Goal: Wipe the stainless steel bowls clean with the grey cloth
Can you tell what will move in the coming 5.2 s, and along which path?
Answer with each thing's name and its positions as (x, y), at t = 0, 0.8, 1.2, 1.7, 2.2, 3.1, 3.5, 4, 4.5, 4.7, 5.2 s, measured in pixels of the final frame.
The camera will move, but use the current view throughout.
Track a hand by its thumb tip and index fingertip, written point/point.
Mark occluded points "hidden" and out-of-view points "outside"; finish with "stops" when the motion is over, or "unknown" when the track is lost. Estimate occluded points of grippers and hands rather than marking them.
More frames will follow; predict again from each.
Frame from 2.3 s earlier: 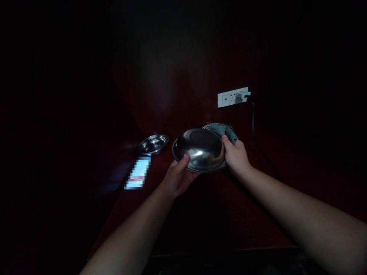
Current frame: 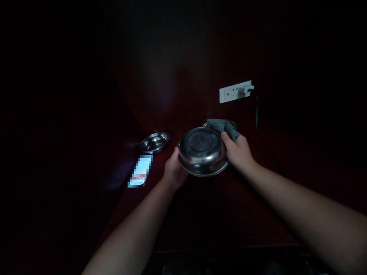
left hand: (180, 147)/(191, 145) (181, 148)/(190, 147) (182, 149)/(191, 148) (183, 151)/(192, 150) (183, 150)/(192, 148) (178, 146)/(186, 148) (179, 145)/(192, 144) (192, 154)/(193, 146) (192, 151)/(193, 146) stops

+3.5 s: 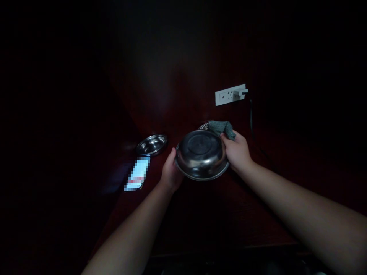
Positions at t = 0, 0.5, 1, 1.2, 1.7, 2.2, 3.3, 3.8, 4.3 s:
left hand: (177, 148)/(190, 146) (190, 156)/(190, 147) (189, 153)/(191, 148) (189, 153)/(191, 149) (189, 153)/(192, 149) (189, 153)/(192, 150) (179, 146)/(191, 149) stops

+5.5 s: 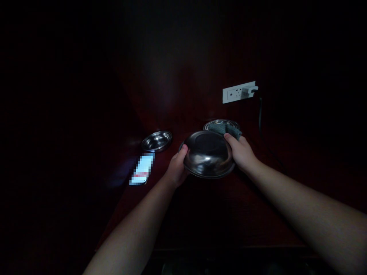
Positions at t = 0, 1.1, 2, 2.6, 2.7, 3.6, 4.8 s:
stainless steel bowl: (208, 154) (207, 152) (205, 157) (212, 165) (212, 166) (189, 151) (184, 150)
grey cloth: (227, 131) (226, 131) (218, 135) (215, 141) (213, 143) (193, 159) (203, 151)
left hand: (186, 145)/(198, 149) (184, 143)/(192, 147) (181, 144)/(188, 149) (191, 146)/(201, 151) (192, 146)/(203, 152) (168, 146)/(183, 145) (160, 144)/(168, 141)
right hand: (224, 133)/(219, 138) (222, 133)/(216, 134) (215, 144)/(209, 131) (213, 151)/(205, 135) (212, 154)/(203, 138) (205, 175)/(187, 169) (209, 155)/(199, 148)

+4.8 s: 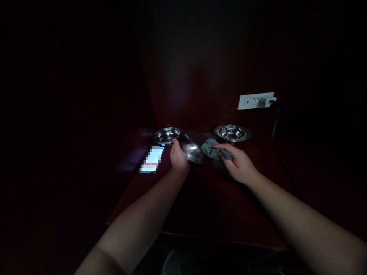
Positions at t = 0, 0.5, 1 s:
grey cloth: (216, 151) (219, 150) (236, 156)
left hand: (174, 139)/(181, 137) (174, 139)/(181, 138) (193, 139)/(192, 138)
right hand: (221, 156)/(212, 148) (224, 154)/(214, 146) (238, 147)/(231, 146)

